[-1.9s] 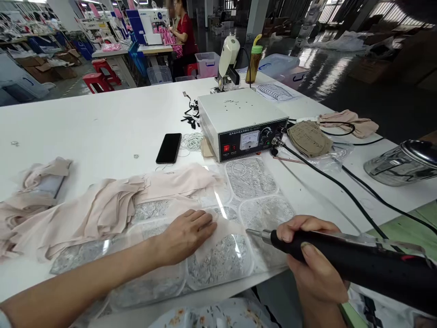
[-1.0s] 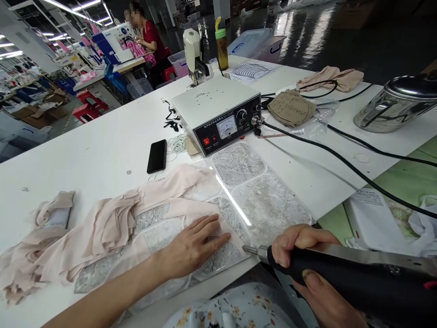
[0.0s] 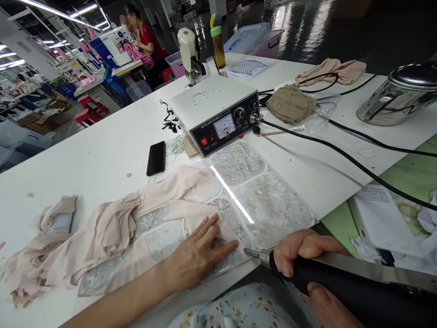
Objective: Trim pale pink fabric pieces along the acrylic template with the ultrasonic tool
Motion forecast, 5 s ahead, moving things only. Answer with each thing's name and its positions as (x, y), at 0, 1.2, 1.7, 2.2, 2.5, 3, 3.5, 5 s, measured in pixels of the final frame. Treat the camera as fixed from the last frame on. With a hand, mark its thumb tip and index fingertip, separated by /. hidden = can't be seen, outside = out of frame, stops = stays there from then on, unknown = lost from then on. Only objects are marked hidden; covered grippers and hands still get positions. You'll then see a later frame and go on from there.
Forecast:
black handheld ultrasonic tool: (348, 282) (316, 261) (307, 253) (303, 246) (287, 238) (280, 239) (276, 230) (290, 237)
left hand: (212, 250)/(238, 243) (217, 254)/(238, 246) (218, 255)/(238, 246) (219, 256)/(238, 246) (221, 257)/(238, 247) (222, 258)/(238, 248) (223, 256)/(236, 247) (219, 256)/(235, 244)
right hand: (309, 272)/(311, 262) (275, 249)/(278, 252) (265, 242)/(271, 241) (261, 237)/(266, 234) (262, 235)/(265, 231) (255, 232)/(258, 231) (247, 224)/(252, 222) (266, 229)/(267, 225)

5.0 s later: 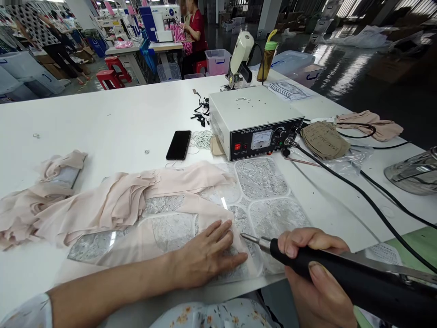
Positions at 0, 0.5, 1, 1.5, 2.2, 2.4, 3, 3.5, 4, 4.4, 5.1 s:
black handheld ultrasonic tool: (348, 275) (394, 323) (402, 317) (368, 291) (355, 279) (355, 281) (364, 285) (351, 273) (357, 274) (392, 313) (379, 273)
pale pink fabric piece: (196, 225) (188, 242) (184, 245) (187, 245) (186, 246) (186, 246) (185, 245) (185, 244) (185, 246) (186, 240) (191, 256)
left hand: (226, 261)/(246, 255) (216, 219)/(231, 217) (216, 224)/(233, 225) (214, 225)/(234, 225) (214, 225)/(234, 225) (215, 224)/(232, 223) (212, 223)/(233, 223) (213, 224)/(233, 223) (213, 223)/(233, 223) (217, 214)/(216, 215) (223, 233)/(235, 226)
right hand: (315, 257)/(316, 253) (337, 286)/(337, 277) (323, 269)/(328, 259) (302, 254)/(308, 244) (290, 245)/(295, 241) (294, 248)/(298, 244) (302, 249)/(306, 240) (293, 243)/(298, 234) (300, 244)/(305, 239) (328, 274)/(331, 263) (321, 237)/(331, 231)

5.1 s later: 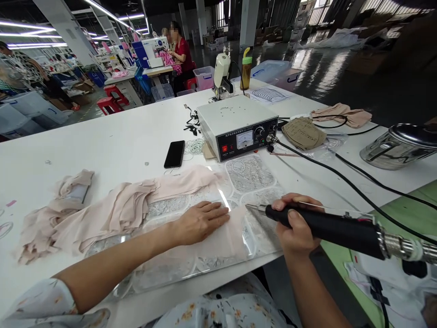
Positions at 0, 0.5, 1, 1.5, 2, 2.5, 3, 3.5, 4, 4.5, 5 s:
black handheld ultrasonic tool: (332, 228) (364, 265) (364, 268) (366, 270) (353, 262) (337, 254) (337, 255) (351, 263) (348, 264) stops
pale pink fabric piece: (191, 248) (197, 243) (196, 240) (196, 235) (194, 235) (194, 237) (193, 233) stops
left hand: (219, 225)/(229, 218) (228, 223)/(237, 214) (239, 223)/(243, 224) (239, 220)/(239, 224) (238, 220)/(241, 225) (234, 225)/(244, 229) stops
right hand: (291, 210)/(298, 203) (331, 252)/(328, 236) (322, 249)/(321, 233) (324, 250)/(322, 234) (314, 244)/(313, 231) (314, 246)/(314, 234) (316, 249)/(316, 237) (317, 248)/(317, 237) (318, 250)/(317, 239) stops

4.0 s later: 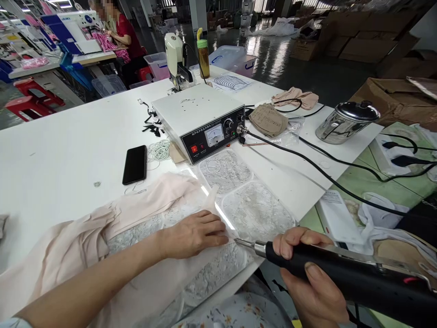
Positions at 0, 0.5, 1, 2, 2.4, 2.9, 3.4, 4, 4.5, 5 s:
black handheld ultrasonic tool: (344, 272) (342, 272) (341, 271) (329, 270) (334, 272) (338, 273) (335, 277) (342, 276) (343, 276) (354, 283)
right hand: (312, 260)/(307, 245) (311, 260)/(307, 244) (313, 262)/(308, 246) (312, 265)/(307, 252) (313, 268)/(311, 254) (316, 268)/(312, 253) (308, 268)/(307, 261) (310, 265)/(310, 260) (305, 263)/(305, 258) (311, 263)/(309, 257)

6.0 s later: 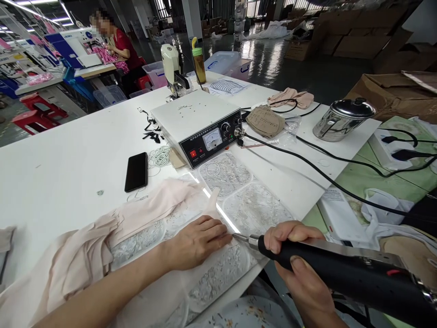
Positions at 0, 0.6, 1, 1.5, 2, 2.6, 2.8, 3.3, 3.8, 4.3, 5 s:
black handheld ultrasonic tool: (339, 267) (335, 264) (334, 266) (333, 263) (322, 256) (342, 274) (346, 281) (362, 299) (352, 287) (354, 289) (355, 292)
pale pink fabric piece: (175, 272) (174, 272) (175, 272) (174, 274) (174, 273) (172, 265) (172, 271) (171, 282) (176, 275) stops
left hand: (221, 243)/(233, 239) (221, 243)/(234, 240) (222, 244)/(233, 240) (221, 243)/(232, 241) (221, 244)/(232, 241) (206, 276)/(214, 258) (207, 281)/(216, 268) (219, 287)/(228, 269) (233, 284)/(237, 261) (234, 284)/(237, 257) (233, 281)/(237, 256)
right hand: (295, 249)/(295, 241) (293, 250)/(292, 242) (291, 250)/(292, 243) (290, 248)/(290, 242) (275, 240)/(279, 236) (296, 260)/(296, 249) (299, 264)/(299, 252) (324, 288)/(319, 272) (318, 278)/(314, 266) (319, 280)/(315, 268) (322, 282)/(318, 268)

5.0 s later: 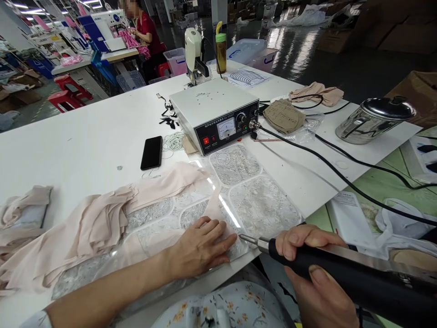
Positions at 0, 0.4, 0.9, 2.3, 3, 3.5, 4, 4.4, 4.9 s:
black handheld ultrasonic tool: (347, 271) (343, 269) hidden (325, 253) (308, 242) (290, 232) (288, 230) (291, 239) (305, 250)
pale pink fabric piece: (179, 241) (179, 241) (179, 238) (179, 227) (179, 231) (177, 233) (178, 234) (177, 236) (180, 248)
left hand: (230, 257)/(236, 237) (230, 259)/(236, 237) (228, 259)/(234, 236) (220, 247)/(226, 228) (221, 249)/(226, 229) (219, 251)/(221, 227) (220, 250)/(221, 227) (218, 252)/(221, 231) (210, 236)/(218, 227)
right hand: (316, 260)/(314, 248) (304, 257)/(306, 247) unknown

